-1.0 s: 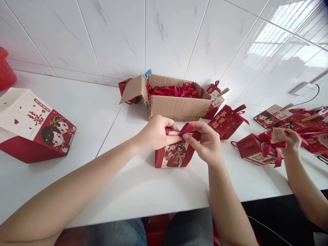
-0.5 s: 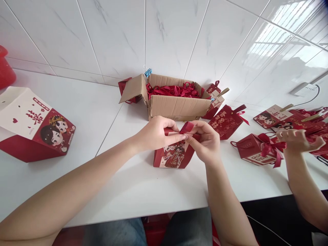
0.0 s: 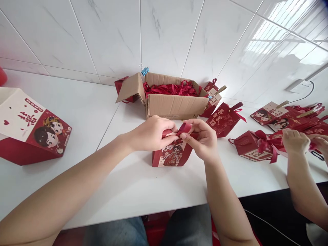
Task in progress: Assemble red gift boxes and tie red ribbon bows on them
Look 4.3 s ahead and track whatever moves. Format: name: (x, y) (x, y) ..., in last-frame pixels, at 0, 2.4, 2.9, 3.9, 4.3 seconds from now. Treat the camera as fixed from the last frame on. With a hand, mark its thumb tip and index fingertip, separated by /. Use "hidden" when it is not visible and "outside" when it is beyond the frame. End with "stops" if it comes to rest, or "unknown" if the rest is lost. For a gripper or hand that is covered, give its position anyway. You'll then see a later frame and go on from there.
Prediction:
red gift box with illustrated panel and strap: (172, 150) (210, 118) (213, 118) stops
red and cream gift box with cartoon couple: (33, 128) hidden (155, 139) (154, 161) (153, 164)
right hand: (181, 135)/(184, 125) (206, 121)/(221, 119) (148, 159)/(152, 130) (166, 136)/(164, 130) (164, 137)/(165, 139)

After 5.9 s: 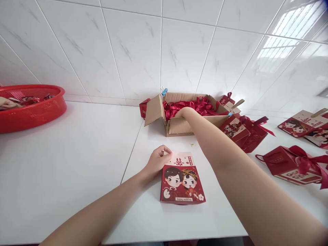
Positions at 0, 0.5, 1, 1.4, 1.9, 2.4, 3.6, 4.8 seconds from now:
red and cream gift box with cartoon couple: (181, 179) (181, 178) (182, 179) (182, 179) (182, 179) (182, 179) (181, 179) (192, 185)
red strap handle with flower-shaped end: hidden hidden hidden hidden hidden (184, 96) (214, 143) (210, 146)
left hand: (174, 155)/(170, 155) (176, 154)/(170, 155) (175, 154)/(171, 155) (176, 154)/(171, 155) (176, 155)/(171, 156) (175, 155)/(171, 155) (176, 155)/(171, 155) (185, 159)/(181, 162)

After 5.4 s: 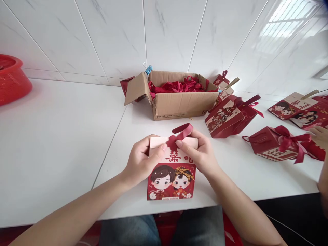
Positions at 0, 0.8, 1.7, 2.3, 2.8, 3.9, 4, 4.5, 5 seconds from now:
red and cream gift box with cartoon couple: (172, 169) (165, 173) (164, 174) stops
red strap handle with flower-shaped end: (182, 133) (176, 136) stops
left hand: (166, 145)/(166, 147) (166, 145)/(158, 155) (167, 146)/(162, 147) (167, 144)/(158, 154) (167, 145)/(161, 152) stops

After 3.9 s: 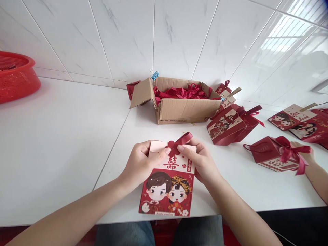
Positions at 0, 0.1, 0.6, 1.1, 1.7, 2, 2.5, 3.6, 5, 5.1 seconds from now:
red and cream gift box with cartoon couple: (168, 179) (168, 179) (167, 179) (168, 179) (166, 179) (159, 167) (155, 160) (164, 165) (164, 161) (164, 160)
red strap handle with flower-shaped end: (180, 143) (180, 143) (180, 143) (180, 143) (179, 143) (166, 132) (160, 127) (176, 143) (190, 168) (190, 168)
small gold split pin: (183, 132) (183, 132) (183, 132) (183, 132) (183, 132) (183, 132) hidden (169, 154) (171, 159) (172, 159)
left hand: (171, 149)/(166, 155) (171, 149)/(167, 155) (172, 149)/(167, 158) (173, 149)/(167, 157) (171, 149)/(164, 157) (160, 139)/(157, 142) (155, 135)/(151, 136) (164, 154)/(167, 155) (172, 179)/(176, 171) (172, 179)/(176, 171)
right hand: (179, 147)/(178, 147) (179, 147)/(178, 147) (179, 148)/(179, 148) (179, 148)/(179, 149) (178, 148)/(176, 148) (198, 127)/(192, 127) (187, 133)/(183, 132) (172, 159)/(171, 159) (176, 180)/(178, 158) (177, 179)/(178, 160)

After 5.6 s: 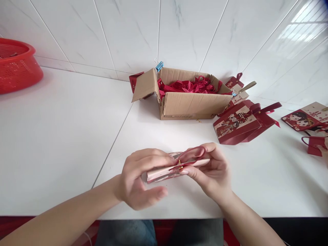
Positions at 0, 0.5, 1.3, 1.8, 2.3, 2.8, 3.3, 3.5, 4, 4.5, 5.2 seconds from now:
red and cream gift box with cartoon couple: (172, 167) (166, 175) (163, 177) (161, 175) (169, 175) (186, 145) (175, 140) (170, 134) (167, 134) stops
red strap handle with flower-shaped end: (190, 156) (188, 164) (190, 168) (189, 166) (192, 167) (204, 176) (192, 168) (190, 163) (189, 161) stops
small gold split pin: (180, 164) (179, 174) (176, 177) (175, 175) (179, 169) (190, 155) (180, 154) (179, 151) stops
left hand: (171, 184)/(184, 165) (170, 169)/(173, 173) (172, 170)/(176, 173) (160, 178)/(183, 169) (169, 173)/(176, 167) (183, 163)/(191, 160) (172, 154)/(180, 159) (168, 152)/(177, 157) (167, 150)/(176, 157) (169, 151)/(176, 156) (171, 153)/(177, 158)
right hand: (183, 170)/(195, 159) (179, 181)/(184, 172) (179, 181)/(181, 171) (178, 178)/(185, 168) (179, 174)/(188, 159) (192, 163)/(199, 167) (183, 158)/(187, 162) (181, 158)/(182, 155) (180, 156)/(180, 154) (179, 156)/(178, 152) (179, 158)/(177, 152)

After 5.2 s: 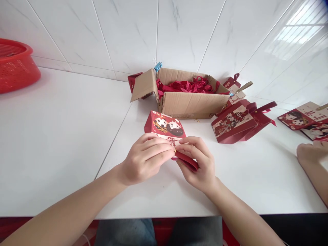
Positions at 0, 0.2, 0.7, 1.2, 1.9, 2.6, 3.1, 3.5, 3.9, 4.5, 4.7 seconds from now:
red and cream gift box with cartoon couple: (166, 132) (166, 131) (166, 133) (168, 136) (170, 136) (171, 136) (170, 136) (171, 135) (170, 133) (169, 135) (170, 140)
left hand: (169, 152)/(175, 157) (170, 152)/(176, 157) (168, 152)/(175, 156) (163, 150)/(174, 155) (165, 151)/(175, 156) (166, 151)/(176, 156) (166, 151)/(176, 154) (166, 148)/(174, 150) (164, 147)/(169, 144) (166, 150)/(171, 150) (167, 154)/(171, 156)

